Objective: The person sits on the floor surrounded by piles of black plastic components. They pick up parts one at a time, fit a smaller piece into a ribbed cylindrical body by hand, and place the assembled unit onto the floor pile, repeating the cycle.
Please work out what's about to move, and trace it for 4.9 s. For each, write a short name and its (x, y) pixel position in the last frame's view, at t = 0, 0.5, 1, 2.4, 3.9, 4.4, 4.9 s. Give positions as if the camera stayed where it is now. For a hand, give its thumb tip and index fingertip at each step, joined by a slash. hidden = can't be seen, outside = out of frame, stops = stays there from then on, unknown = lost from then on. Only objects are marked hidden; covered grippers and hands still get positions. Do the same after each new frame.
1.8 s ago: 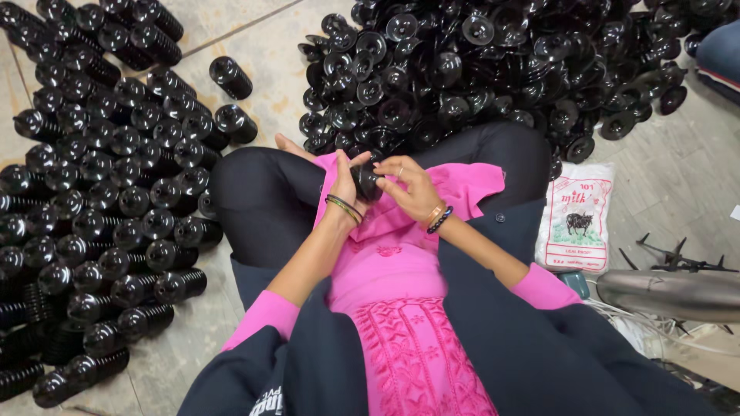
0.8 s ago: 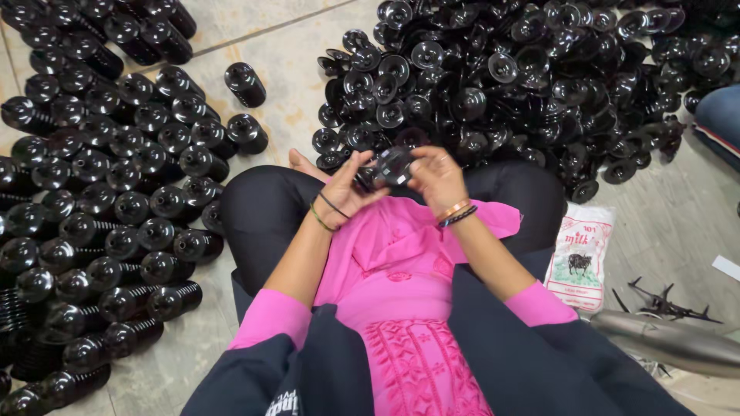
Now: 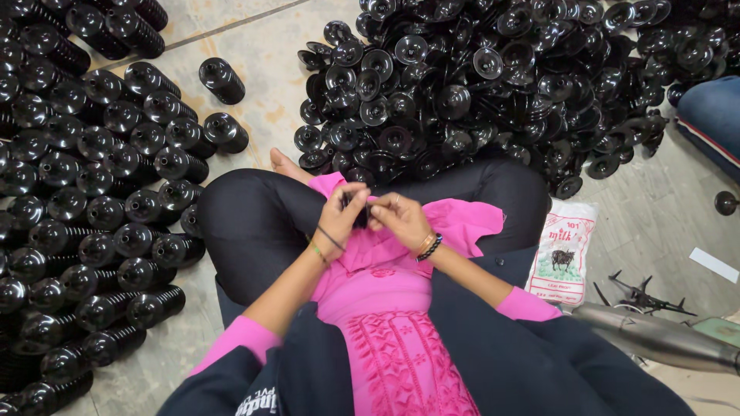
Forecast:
ribbed stack of black plastic discs: (357, 209) (360, 206) (359, 197) (349, 174) (336, 165) (301, 143) (344, 158)
left hand: (365, 197)/(366, 188) (355, 170)/(371, 178) (377, 192)/(375, 184) (357, 152)/(349, 146) (357, 167)/(342, 149) (299, 123)/(291, 121) (353, 166)/(338, 144)
right hand: (380, 213)/(376, 209) (385, 204)/(380, 193) (380, 200)/(378, 198) (423, 170)/(422, 154) (375, 159)/(367, 151) (353, 129)/(352, 120) (375, 156)/(370, 153)

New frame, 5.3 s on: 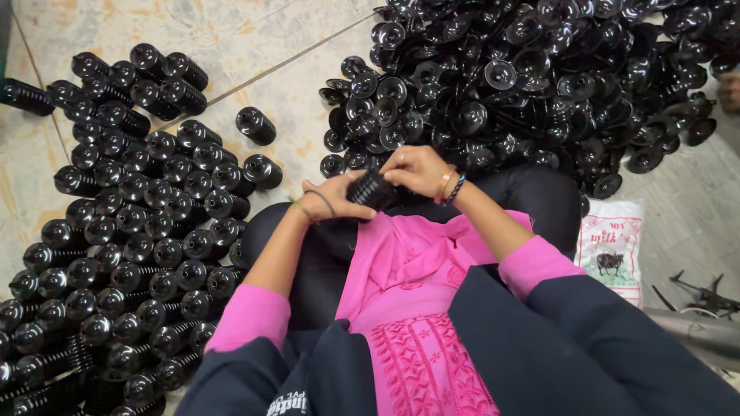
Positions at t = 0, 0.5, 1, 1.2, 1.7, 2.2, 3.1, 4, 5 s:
ribbed stack of black plastic discs: (371, 191) (284, 127) (239, 155) (220, 158) stops
ribbed stack of black plastic discs: (262, 171) (262, 171) (241, 199) stops
ribbed stack of black plastic discs: hidden hidden hidden hidden hidden hidden (374, 213) (410, 199) (368, 221)
left hand: (369, 214)/(370, 180) (308, 123)/(265, 122) (258, 148)/(228, 182) (237, 151)/(210, 185) (358, 128)/(345, 119) (381, 150)/(373, 135) (376, 195)/(369, 196) (420, 206)/(414, 181) (376, 210)/(368, 201)
right hand: (389, 177)/(385, 174) (421, 176)/(420, 159) (413, 192)/(409, 179) (416, 192)/(413, 182) (349, 156)/(336, 121) (420, 176)/(423, 148) (418, 193)/(420, 179) (436, 216)/(434, 192) (441, 181)/(446, 160)

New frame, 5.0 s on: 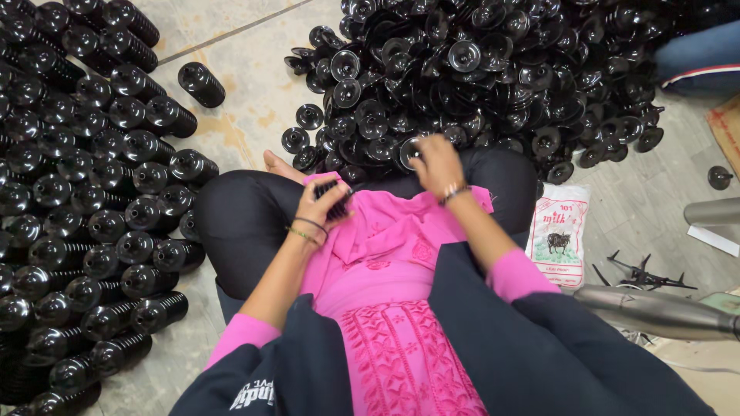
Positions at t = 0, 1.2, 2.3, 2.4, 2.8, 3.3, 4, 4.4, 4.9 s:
ribbed stack of black plastic discs: (333, 200) (359, 201) (359, 187) (361, 189) (364, 194) (364, 182) (350, 173) (348, 174) (357, 171)
left hand: (342, 188)/(334, 180) (377, 205)/(363, 183) (368, 187)/(359, 171) (376, 197)/(361, 174) (378, 201)/(364, 180) (368, 181)/(358, 169) (346, 161)/(339, 157) (337, 162)/(338, 159) (360, 170)/(349, 156)
right hand: (407, 163)/(413, 142) (384, 210)/(377, 197) (396, 197)/(390, 178) (394, 192)/(384, 185) (387, 170)/(389, 170) (400, 177)/(394, 171) (407, 121)/(411, 113) (403, 164)/(407, 144) (395, 185)/(387, 160)

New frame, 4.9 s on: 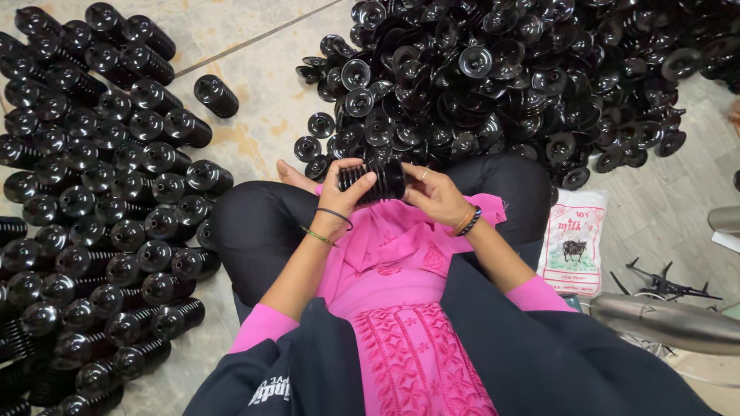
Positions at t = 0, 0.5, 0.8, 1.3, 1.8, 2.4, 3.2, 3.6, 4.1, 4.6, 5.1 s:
ribbed stack of black plastic discs: (368, 181) (379, 182) (374, 210) (235, 132) (225, 132) stops
ribbed stack of black plastic discs: hidden hidden hidden hidden hidden (353, 191) (375, 207) (376, 206) (361, 187) (373, 219) (351, 190)
left hand: (370, 177)/(360, 162) (383, 188)/(364, 160) (370, 238)/(382, 201) (262, 149)/(230, 116) (252, 177)/(234, 190) (357, 175)/(360, 161) (368, 173)/(377, 178) (387, 200)/(378, 183) (358, 165)/(361, 168) (393, 234)/(382, 207) (350, 169)/(349, 171)
right hand: (406, 191)/(398, 166) (408, 176)/(401, 169) (391, 194)/(385, 188) (469, 125)/(476, 116) (442, 116)/(451, 110) (443, 131)/(444, 117) (394, 221)/(386, 198) (393, 212)/(386, 206) (427, 156)/(428, 151) (391, 211)/(391, 208) (416, 145)/(417, 145)

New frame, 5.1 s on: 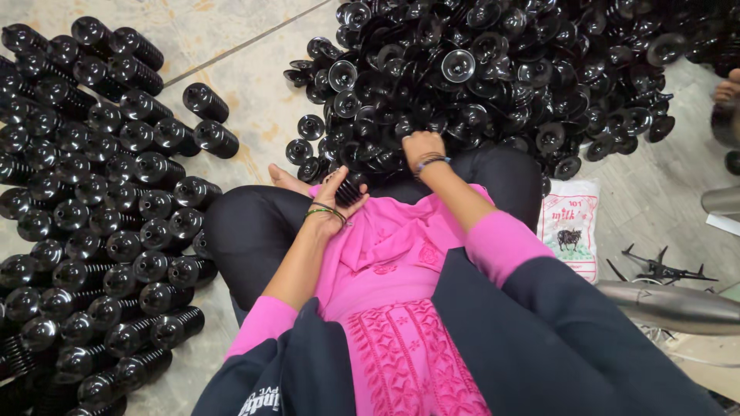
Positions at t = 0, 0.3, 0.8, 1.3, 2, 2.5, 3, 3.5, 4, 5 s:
ribbed stack of black plastic discs: (346, 191) (370, 194) (351, 200) (353, 202) (360, 180) (356, 207) (343, 179) (351, 182) (347, 174) (359, 182)
left hand: (343, 170)/(343, 172) (374, 184)/(372, 177) (356, 191)/(353, 182) (368, 206)/(362, 185) (366, 173)/(361, 165) (371, 224)/(363, 194) (349, 172)/(336, 163) (357, 168)/(350, 163) (363, 178)/(346, 162) (371, 192)/(358, 171)
right hand: (409, 143)/(409, 143) (396, 186)/(395, 182) (379, 203)/(374, 193) (379, 198)/(377, 197) (393, 165)/(390, 161) (380, 206)/(379, 212) (368, 162)/(371, 155) (375, 179)/(376, 175) (382, 152)/(384, 149) (387, 184)/(382, 177)

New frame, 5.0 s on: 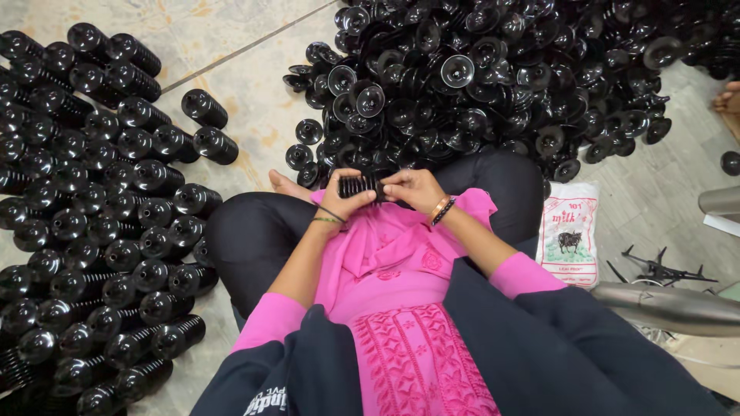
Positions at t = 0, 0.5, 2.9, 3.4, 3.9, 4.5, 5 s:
ribbed stack of black plastic discs: (360, 187) (328, 173) (245, 124) stops
left hand: (371, 196)/(357, 175) (333, 159)/(321, 155) unknown
right hand: (387, 187)/(382, 181) (354, 146)/(362, 137) (402, 169)/(400, 166) (400, 164)/(404, 164) (337, 180)/(365, 175) (375, 198)/(391, 194) (389, 204)/(397, 198)

